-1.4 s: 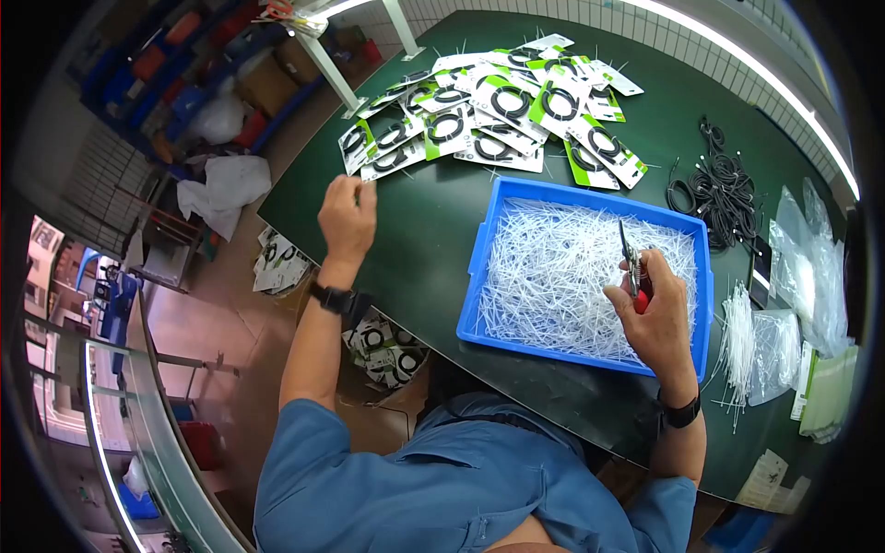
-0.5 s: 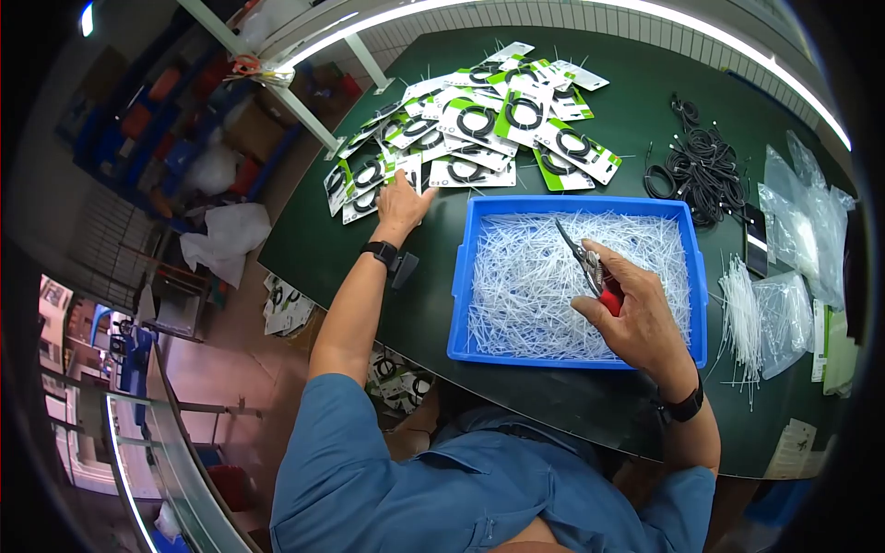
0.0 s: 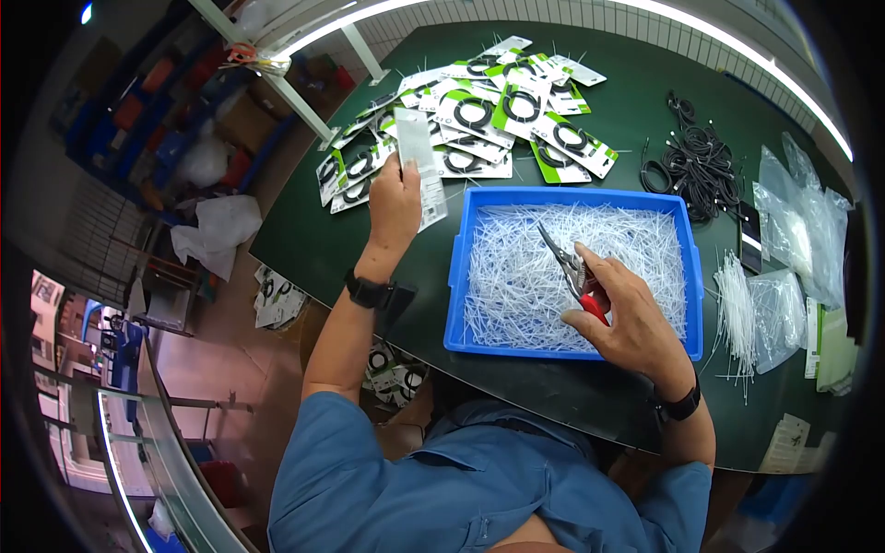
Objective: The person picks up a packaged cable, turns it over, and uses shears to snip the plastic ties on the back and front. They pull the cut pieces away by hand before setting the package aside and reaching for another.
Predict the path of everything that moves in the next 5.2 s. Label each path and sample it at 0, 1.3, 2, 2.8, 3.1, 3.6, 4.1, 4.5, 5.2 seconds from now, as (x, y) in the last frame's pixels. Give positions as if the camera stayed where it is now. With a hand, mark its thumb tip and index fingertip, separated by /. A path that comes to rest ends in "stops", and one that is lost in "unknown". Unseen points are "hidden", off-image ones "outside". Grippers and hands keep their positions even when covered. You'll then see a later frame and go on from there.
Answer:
red-handled metal shears: (578, 276) (557, 301) (562, 317) (560, 325) (558, 325) (557, 326) (551, 320) (552, 320) (564, 316)
green-white carded cable package: (420, 169) (491, 269) (506, 290) (494, 270) (500, 270) (507, 267) (525, 268) (528, 264) (447, 271)
left hand: (418, 169)/(414, 158) (477, 270)/(486, 247) (492, 275)/(500, 260) (473, 257)/(483, 242) (480, 259)/(488, 242) (487, 257)/(499, 244) (506, 266)/(512, 240) (503, 263)/(517, 243) (461, 225)/(480, 256)
right hand: (567, 315)/(579, 246) (566, 331)/(570, 272) (569, 344)/(572, 296) (574, 358)/(568, 302) (573, 356)/(570, 302) (570, 356)/(570, 302) (560, 354)/(565, 295) (560, 353)/(564, 298) (569, 357)/(578, 294)

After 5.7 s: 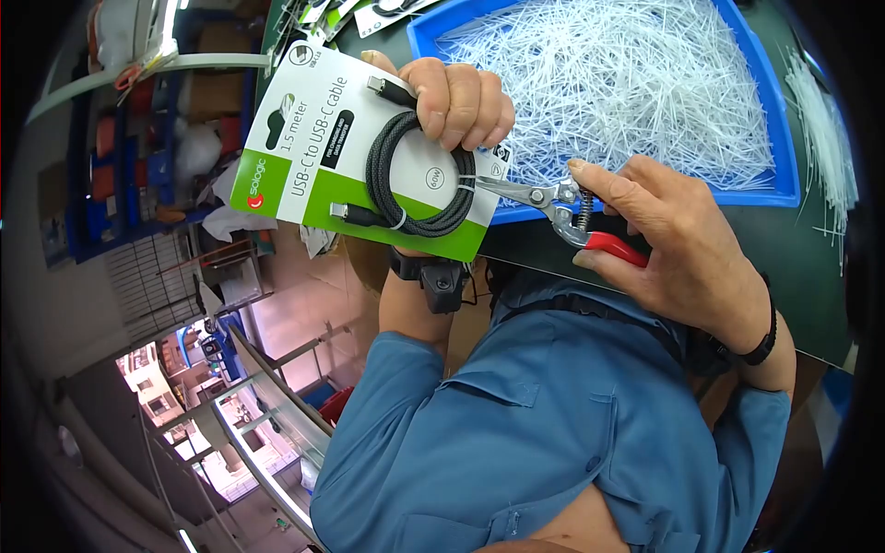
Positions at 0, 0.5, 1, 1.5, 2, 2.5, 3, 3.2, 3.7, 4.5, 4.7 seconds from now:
red-handled metal shears: (561, 205) (576, 201) (609, 164) (620, 172) (648, 132) (655, 116) (653, 118) (647, 121) (639, 122) (597, 135) (596, 136)
green-white carded cable package: (373, 155) (388, 154) (440, 152) (499, 157) (322, 252) hidden hidden hidden hidden hidden hidden
green-white carded cable package: (280, 95) (280, 95) (280, 95) (280, 95) (280, 95) (280, 95) (286, 77) (298, 72) (287, 74) (522, 171) (532, 173)
left hand: (377, 51)/(419, 134) (400, 61)/(449, 146) (442, 62)/(466, 107) (516, 71)/(539, 121) (287, 217)/(326, 234) (245, 223)/(263, 217) (299, 67)/(274, 77) (313, 69)/(290, 77) (238, 66)/(255, 52) (472, 122)/(500, 104) (483, 124)/(511, 105)
right hand: (602, 256)/(574, 166) (618, 229)/(578, 156) (603, 208)/(603, 135) (594, 198)/(609, 143) (643, 152)/(644, 109) (628, 148)/(635, 95) (631, 165)/(630, 74) (623, 169)/(622, 78) (631, 171)/(618, 86) (625, 186)/(609, 96) (628, 183)/(606, 97)

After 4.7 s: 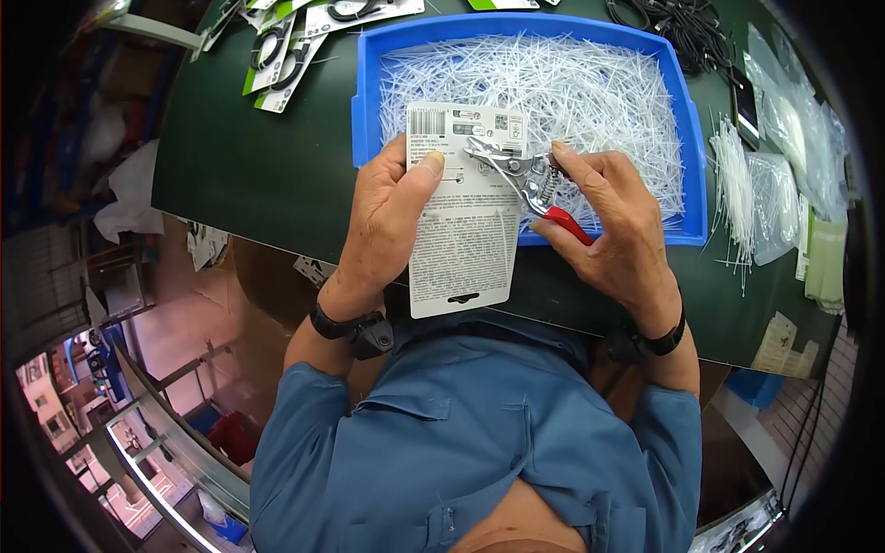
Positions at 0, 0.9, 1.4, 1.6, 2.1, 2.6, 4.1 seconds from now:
red-handled metal shears: (534, 180) (539, 177) (541, 185) (549, 192) (542, 191) (542, 183) (518, 210)
green-white carded cable package: (465, 207) (477, 206) (471, 206) (442, 183) (448, 174) (449, 168) (458, 160)
left hand: (433, 154)/(459, 138) (456, 154)/(482, 139) (442, 146)/(468, 134) (400, 126)/(426, 107) (402, 132)/(426, 107) (398, 138)/(413, 105) (411, 128)/(435, 101)
right hand: (554, 224)/(555, 146) (556, 220)/(554, 147) (562, 223)/(559, 158) (568, 229)/(565, 162) (560, 234)/(562, 164) (558, 225)/(562, 158) (536, 248)/(530, 176)

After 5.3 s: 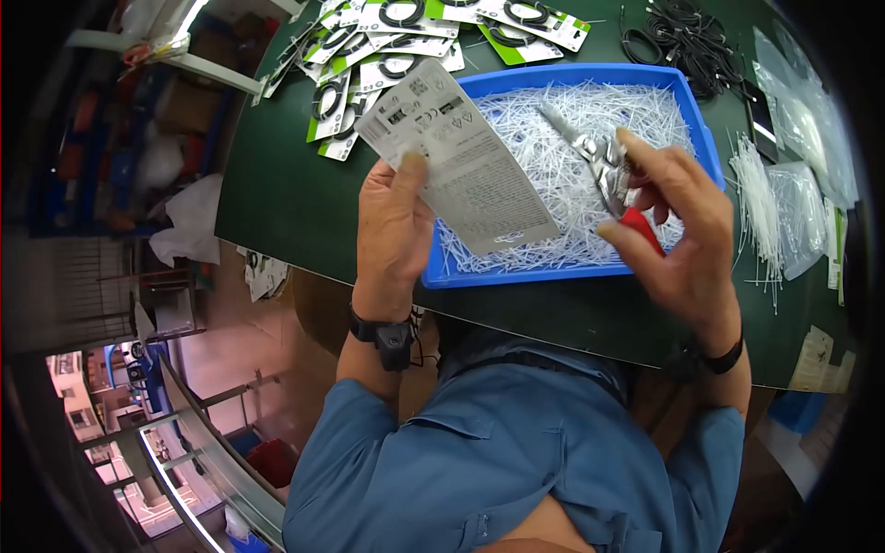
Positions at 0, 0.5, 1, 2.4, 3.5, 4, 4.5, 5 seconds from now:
red-handled metal shears: (603, 166) (500, 229) (506, 212) (566, 200) (582, 169) (603, 121) (588, 131) (575, 136)
green-white carded cable package: (459, 160) (386, 220) (402, 222) (486, 259) (495, 290) (340, 302) hidden hidden
left hand: (406, 147)/(429, 138) (386, 163)/(429, 169) (405, 155)/(453, 185) (499, 187)/(550, 234) (505, 210)/(557, 268) (296, 260)/(318, 266) (257, 238)/(260, 241) (347, 96)/(321, 89)
right hand: (609, 235)/(615, 138) (546, 272)/(515, 187) (547, 259)/(522, 175) (544, 226)/(564, 167) (571, 170)/(589, 141) (593, 140)/(603, 123) (564, 165)/(573, 115) (563, 189)/(575, 119)

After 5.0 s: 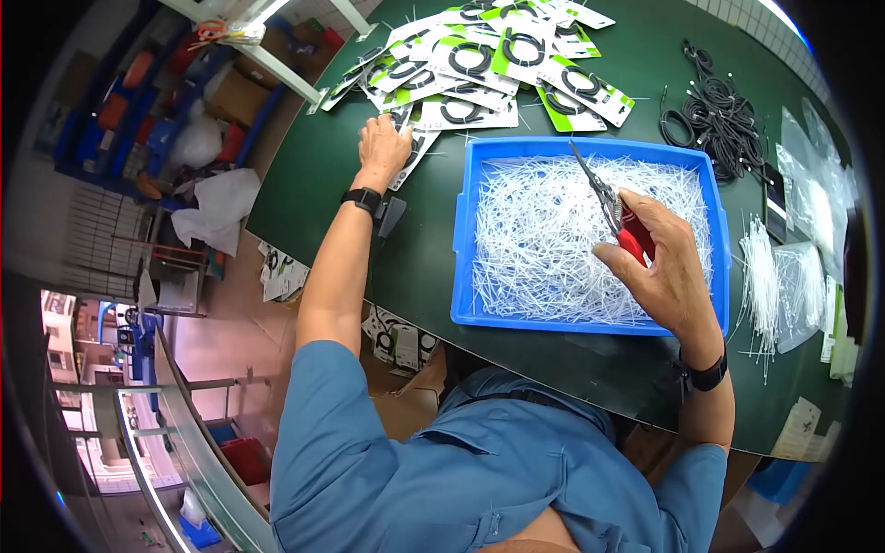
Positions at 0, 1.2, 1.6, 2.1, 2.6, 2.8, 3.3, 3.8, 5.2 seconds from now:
red-handled metal shears: (613, 209) (574, 253) (578, 261) (581, 267) (588, 292) stops
green-white carded cable package: (394, 123) (475, 222) (500, 234) (506, 236) (511, 239) (507, 233) (515, 229) (516, 227) (547, 227)
left hand: (407, 128)/(384, 115) (455, 211)/(463, 188) (491, 230)/(495, 205) (500, 244)/(497, 201) (506, 227)/(509, 202) (495, 220)/(498, 194) (502, 223)/(500, 193) (502, 219)/(502, 189) (547, 226)/(533, 180)
right hand: (597, 252)/(614, 194) (586, 297)/(586, 226) (591, 302)/(594, 235) (588, 305)/(596, 244) (602, 324)/(604, 268) (604, 333)/(600, 277) (604, 335)/(604, 277) (606, 331)/(610, 272) (595, 327)/(606, 270)

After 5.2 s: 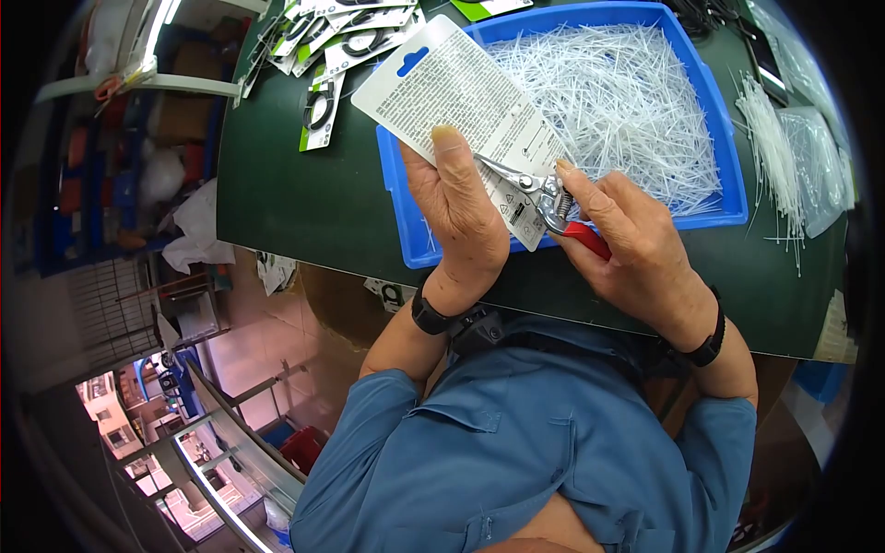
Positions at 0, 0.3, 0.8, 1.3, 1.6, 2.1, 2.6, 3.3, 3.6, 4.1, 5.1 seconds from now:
red-handled metal shears: (548, 198) (563, 185) (502, 130) (461, 226) (470, 222) (491, 186) (520, 201) (535, 133) (544, 105) (532, 122) (491, 154)
green-white carded cable package: (467, 130) (469, 119) (324, 183) (308, 200) (316, 199) (376, 191) (419, 188) (290, 307) (327, 317) hidden hidden
green-white carded cable package: (321, 109) (321, 109) (321, 109) (321, 109) (321, 109) (321, 109) (321, 109) (321, 109) (321, 109) (321, 109) (352, 144)
left hand: (440, 129)/(420, 80) (448, 122)/(446, 88) (307, 113)/(336, 136) (291, 116)/(324, 185) (299, 116)/(345, 192) (362, 112)/(377, 158) (414, 117)/(428, 160) (256, 271)/(285, 294) (244, 325)/(266, 319) (296, 132)/(282, 131) (319, 144)/(333, 119)
right hand: (570, 238)/(555, 163) (580, 232)/(571, 150) (543, 197)/(498, 87) (512, 264)/(459, 188) (523, 250)/(469, 186) (500, 235)/(484, 160) (481, 225)/(496, 181) (524, 161)/(528, 123) (527, 133)/(538, 97) (525, 171)/(523, 92) (524, 200)/(494, 119)

